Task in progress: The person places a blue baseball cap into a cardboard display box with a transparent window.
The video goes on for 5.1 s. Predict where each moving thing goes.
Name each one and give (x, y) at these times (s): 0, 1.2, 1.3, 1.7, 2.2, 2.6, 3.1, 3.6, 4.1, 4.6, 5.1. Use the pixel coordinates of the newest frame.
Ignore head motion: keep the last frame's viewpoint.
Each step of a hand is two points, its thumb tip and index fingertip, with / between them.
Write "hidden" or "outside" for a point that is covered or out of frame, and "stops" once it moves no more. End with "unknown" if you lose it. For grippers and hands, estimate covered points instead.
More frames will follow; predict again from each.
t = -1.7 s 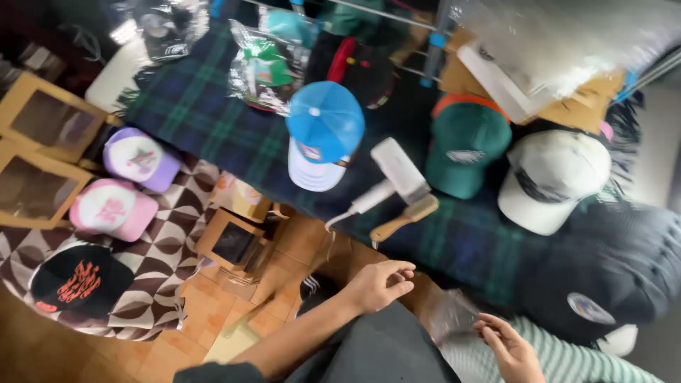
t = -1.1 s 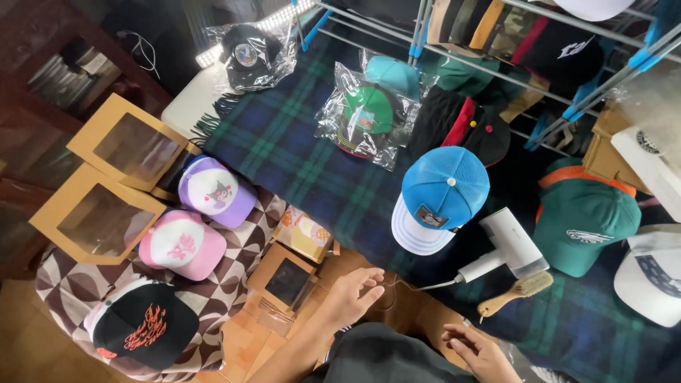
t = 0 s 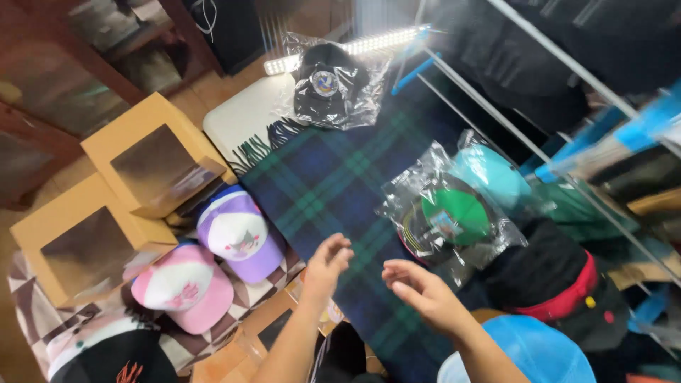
blue baseball cap with white brim: (524, 354) (524, 354) (524, 354) (524, 354) (524, 354) (524, 354) outside outside outside outside outside
black cap in clear plastic bag: (330, 85) (364, 125) (377, 126) (388, 125) stops
left hand: (345, 251)/(341, 237) (345, 159)/(342, 153) (358, 153)/(352, 153) (356, 170)/(348, 169) (411, 302)/(413, 292) (459, 370)/(462, 331) (527, 361)/(506, 345) (518, 351)/(504, 339) (502, 336)/(504, 321) (520, 337)/(533, 336) (474, 360)/(477, 343)
right hand: (396, 286)/(386, 267) (397, 182)/(401, 177) (400, 187)/(405, 177) (414, 234)/(412, 222) outside outside outside outside outside outside outside

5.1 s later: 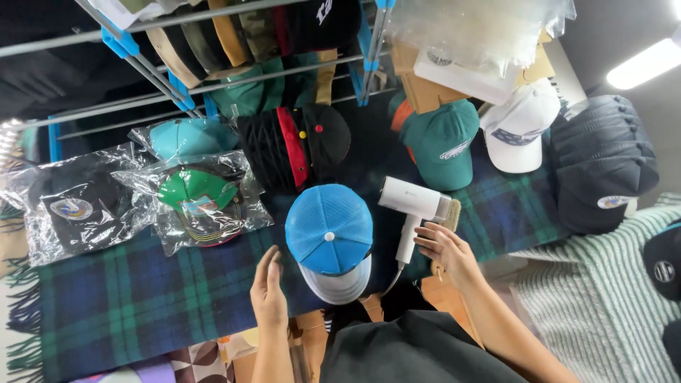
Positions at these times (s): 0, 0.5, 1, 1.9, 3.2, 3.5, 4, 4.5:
blue baseball cap with white brim: (330, 239) (345, 230) (332, 229) (326, 230) hidden hidden hidden hidden
left hand: (272, 264)/(275, 248) (344, 213)/(332, 199) (364, 269)/(352, 255) (346, 292)/(344, 261) outside outside outside outside
right hand: (438, 233)/(425, 223) (442, 196)/(426, 189) (361, 235)/(345, 217) (354, 230)/(345, 214) outside outside outside outside

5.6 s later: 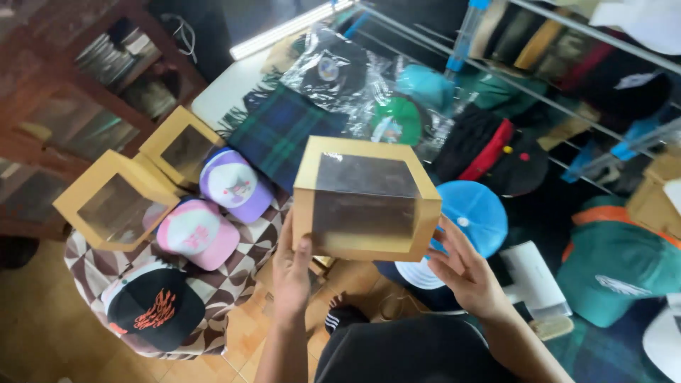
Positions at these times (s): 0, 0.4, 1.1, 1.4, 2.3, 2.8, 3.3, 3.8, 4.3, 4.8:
cardboard display box with window: (365, 200) (388, 195) (367, 172) stops
left hand: (305, 237)/(293, 208) (352, 229)/(314, 208) (349, 190)/(321, 163) (351, 189)/(326, 162) (351, 190)/(318, 162) (358, 190)/(349, 189) (354, 193)/(348, 190) (354, 191)/(349, 187) (352, 203)/(348, 196) (354, 198)/(348, 197)
right hand: (433, 263)/(440, 216) (452, 266)/(470, 205) (372, 206)/(408, 180) (374, 200)/(390, 164) (374, 205)/(384, 169) (374, 203)/(386, 168) (374, 199)/(385, 168) (371, 198)/(385, 167) (372, 200)/(384, 168) (361, 200)/(371, 156)

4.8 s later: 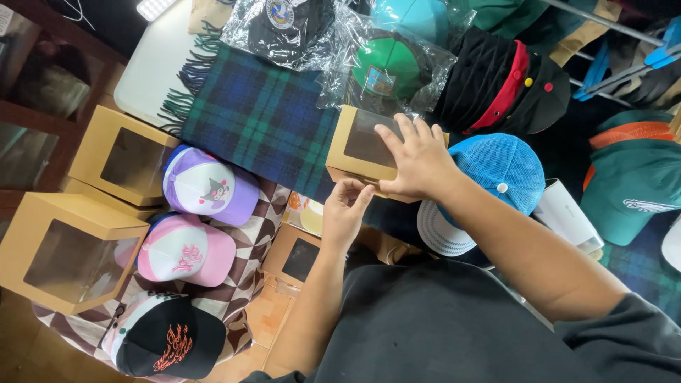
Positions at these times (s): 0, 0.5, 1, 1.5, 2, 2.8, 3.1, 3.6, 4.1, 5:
cardboard display box with window: (381, 151) (387, 146) (389, 160) (382, 159) (378, 153) (385, 136) (371, 135) (374, 134) (371, 144) (402, 134)
left hand: (374, 188)/(364, 187) (367, 195)/(364, 197) (329, 145)/(318, 118) (338, 113)/(341, 115) (337, 114)/(342, 106) (326, 136)/(324, 113) (308, 137)/(309, 123) (331, 135)/(320, 101) (320, 142)/(318, 107) (468, 200)/(447, 175)
right hand: (379, 186)/(379, 128) (408, 110)/(411, 77) (463, 128)/(451, 112) (443, 150)/(448, 149) (432, 140)/(429, 139) (438, 167)/(448, 137) (421, 179)/(423, 154) (409, 172)/(437, 138) (411, 172)/(438, 149) (541, 220)/(540, 205)

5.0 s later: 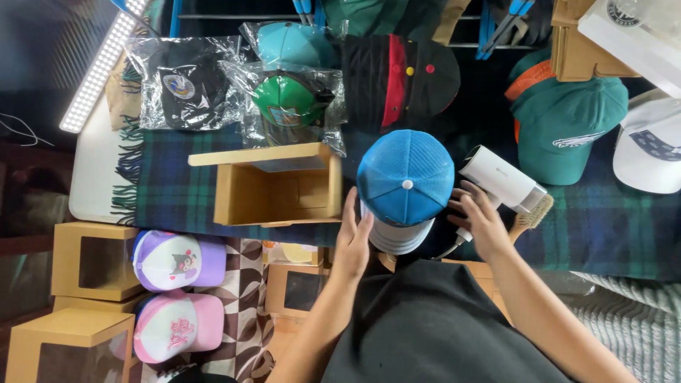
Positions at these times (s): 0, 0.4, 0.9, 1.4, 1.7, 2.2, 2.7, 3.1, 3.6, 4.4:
blue baseball cap with white brim: (404, 185) (410, 183) (435, 213) (424, 260) (418, 223) (411, 212) (414, 209) (414, 206) (421, 235) (464, 226)
left hand: (370, 211)/(355, 190) (369, 186)/(356, 178) (384, 245)/(370, 188) (381, 261)/(377, 258) (374, 220)/(371, 213) (362, 203)/(364, 203) (418, 197)/(362, 195) (403, 187)/(355, 191) (366, 201)/(368, 204) (399, 207)/(419, 203)
right hand: (465, 197)/(463, 181) (453, 197)/(452, 179) (502, 219)/(496, 181) (480, 233)/(472, 234) (468, 190)/(463, 187) (459, 177)/(455, 174) (455, 177)/(453, 176) (439, 183)/(454, 160) (465, 193)/(453, 188) (584, 171)/(542, 200)

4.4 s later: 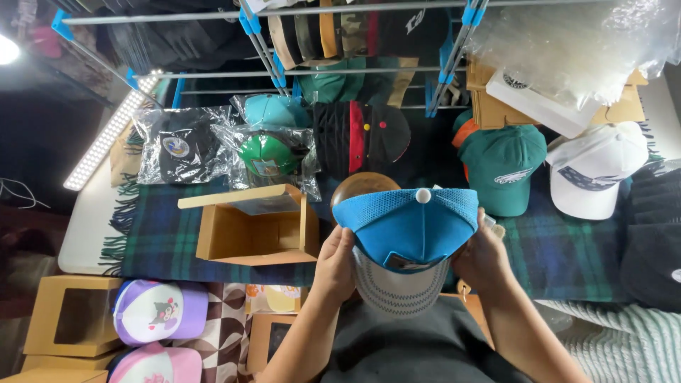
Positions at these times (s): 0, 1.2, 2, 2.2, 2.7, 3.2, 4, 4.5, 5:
blue baseball cap with white brim: (405, 242) (374, 222) (388, 188) (369, 197) (302, 268) (213, 302) (152, 289) (185, 292) (303, 278)
left hand: (350, 228)/(367, 224) (303, 201)/(346, 203) (329, 194)/(373, 181) (317, 217)/(346, 189) (230, 292)/(252, 279) (145, 312)/(168, 282) (108, 315)/(121, 292) (150, 326)/(176, 288) (184, 250)/(181, 242)
right hand: (495, 193)/(466, 217) (469, 192)/(433, 210) (464, 231)/(456, 214) (455, 246)/(450, 208) (405, 235)/(398, 214) (282, 261)/(269, 273) (224, 302)/(219, 287) (232, 301)/(222, 290) (324, 275)/(321, 269)

